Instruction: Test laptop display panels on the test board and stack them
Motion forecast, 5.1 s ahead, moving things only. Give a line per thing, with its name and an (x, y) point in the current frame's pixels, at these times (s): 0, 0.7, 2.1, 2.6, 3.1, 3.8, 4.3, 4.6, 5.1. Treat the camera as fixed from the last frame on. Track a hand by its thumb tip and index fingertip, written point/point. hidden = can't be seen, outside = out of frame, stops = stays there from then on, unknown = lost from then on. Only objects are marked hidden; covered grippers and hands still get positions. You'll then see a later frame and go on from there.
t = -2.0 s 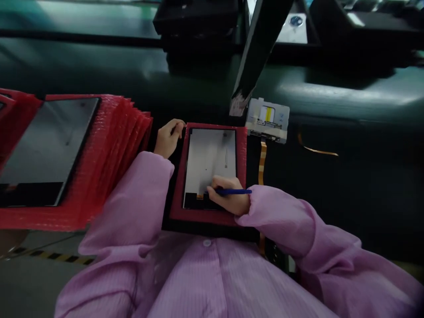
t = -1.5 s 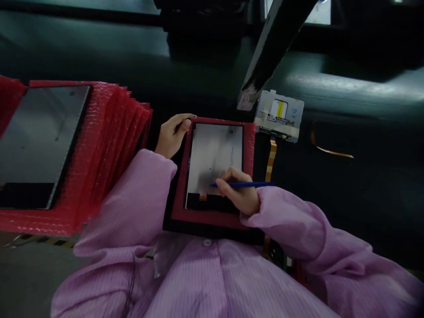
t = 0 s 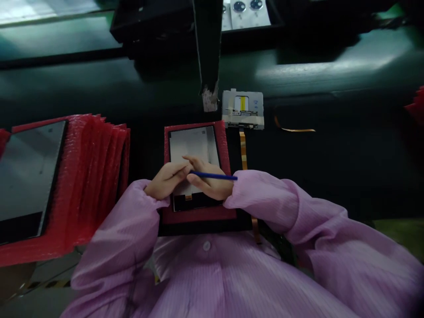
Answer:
blue pen: (212, 176) (146, 158) stops
long gold flex test cable: (244, 161) (244, 161) (245, 156) (229, 151) (228, 165) stops
left hand: (192, 170)/(190, 180) (143, 183)/(139, 174) (199, 209)/(177, 186) (203, 219)/(187, 193) (204, 216)/(201, 205) (206, 217)/(196, 217) stops
right hand: (187, 177)/(179, 160) (187, 178)/(184, 175) (236, 205)/(238, 193) (205, 179)/(206, 171) (203, 195)/(201, 194) (201, 201)/(199, 200) stops

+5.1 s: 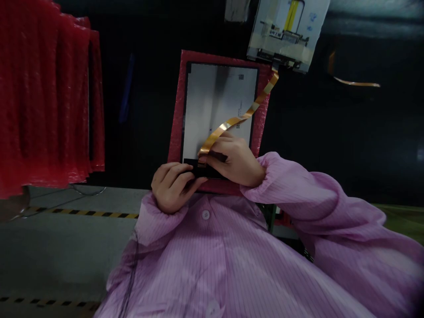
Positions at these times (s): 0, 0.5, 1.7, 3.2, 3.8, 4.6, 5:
left hand: (203, 177)/(194, 178) (202, 176)/(193, 178) (210, 179)/(201, 162) (190, 165)/(191, 155) (200, 171)/(202, 163) (198, 178)/(198, 175) (198, 178)/(198, 174)
right hand: (201, 157)/(198, 155) (201, 157)/(199, 157) (198, 158)/(204, 148) (203, 150)/(204, 147) (207, 148)/(203, 147) (203, 157)/(202, 157) (203, 159)/(201, 158)

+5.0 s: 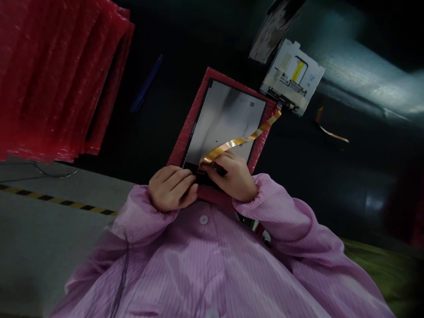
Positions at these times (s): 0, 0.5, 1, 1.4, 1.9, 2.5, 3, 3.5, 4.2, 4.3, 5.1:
left hand: (196, 183)/(197, 180) (196, 183)/(197, 179) (196, 183)/(197, 179) (198, 185)/(200, 175) (197, 186)/(202, 176) (195, 182)/(201, 174) (196, 181)/(201, 172) (197, 180)/(204, 172) (194, 185)/(199, 174) (194, 185)/(199, 174) (190, 174)/(185, 151)
right hand: (204, 166)/(202, 165) (204, 166)/(203, 165) (205, 167)/(202, 167) (205, 168)/(202, 169) (206, 168)/(202, 169) (204, 168)/(199, 167) (216, 163)/(205, 161) (214, 164)/(203, 165) (214, 164)/(202, 161) (214, 164)/(202, 161) (215, 160)/(216, 142)

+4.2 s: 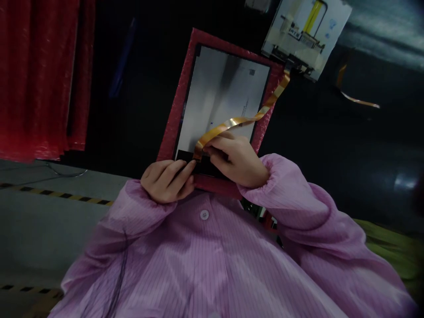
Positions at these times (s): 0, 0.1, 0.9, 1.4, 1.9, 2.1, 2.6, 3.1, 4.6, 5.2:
laptop display panel: (221, 110) (221, 110) (221, 110) (217, 114) (218, 105) (216, 102) (184, 87) (196, 103) (236, 99) (230, 116)
long gold flex test cable: (244, 121) (244, 120) (243, 118) (263, 131) (271, 142) (268, 138) (252, 127) (257, 133) (298, 61) (298, 61)
left hand: (191, 175)/(194, 163) (191, 175)/(194, 162) (182, 163)/(175, 138) (185, 160)/(194, 122) (221, 132)/(214, 70) (213, 123)/(214, 43) unknown
right hand: (210, 150)/(197, 148) (210, 150)/(196, 148) (211, 145)/(211, 125) (218, 145)/(221, 101) (239, 136)/(230, 94) (233, 140)/(226, 96) (212, 145)/(213, 111) (219, 191)/(212, 160) outside outside

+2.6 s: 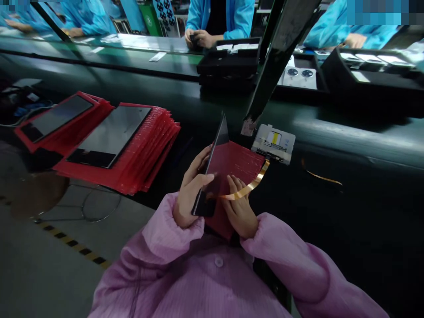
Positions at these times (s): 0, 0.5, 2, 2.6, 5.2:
laptop display panel: (213, 168) (219, 174) (233, 173) (232, 180) (228, 153)
long gold flex test cable: (248, 188) (251, 192) (268, 162) stops
left hand: (214, 176)/(213, 149) (220, 178)/(229, 156) (215, 193)/(239, 166) (204, 187)/(236, 159) (204, 139)/(231, 144)
right hand: (224, 197)/(225, 177) (227, 235)/(223, 208) (267, 139)/(262, 134) (236, 141)/(233, 142) (205, 218)/(202, 233)

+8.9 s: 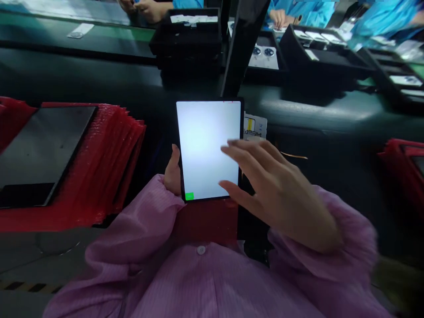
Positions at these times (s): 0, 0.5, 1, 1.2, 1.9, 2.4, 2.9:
laptop display panel: (209, 149) (207, 143) (202, 144) (209, 149) (201, 147) (208, 146) (207, 145)
clear protective film: hidden hidden hidden hidden (209, 193) (218, 203) (211, 203)
left hand: (176, 141)/(207, 141) (169, 143)/(193, 136) (163, 144)/(189, 138) (172, 146)/(191, 144) (158, 142)/(207, 140) (163, 150)/(184, 142) (163, 143)/(196, 141)
right hand: (219, 184)/(218, 150) (198, 164)/(191, 152) (224, 166)/(218, 144) (254, 118)/(259, 103) (260, 190)/(259, 194) (267, 218)/(270, 228) (253, 211)/(256, 219)

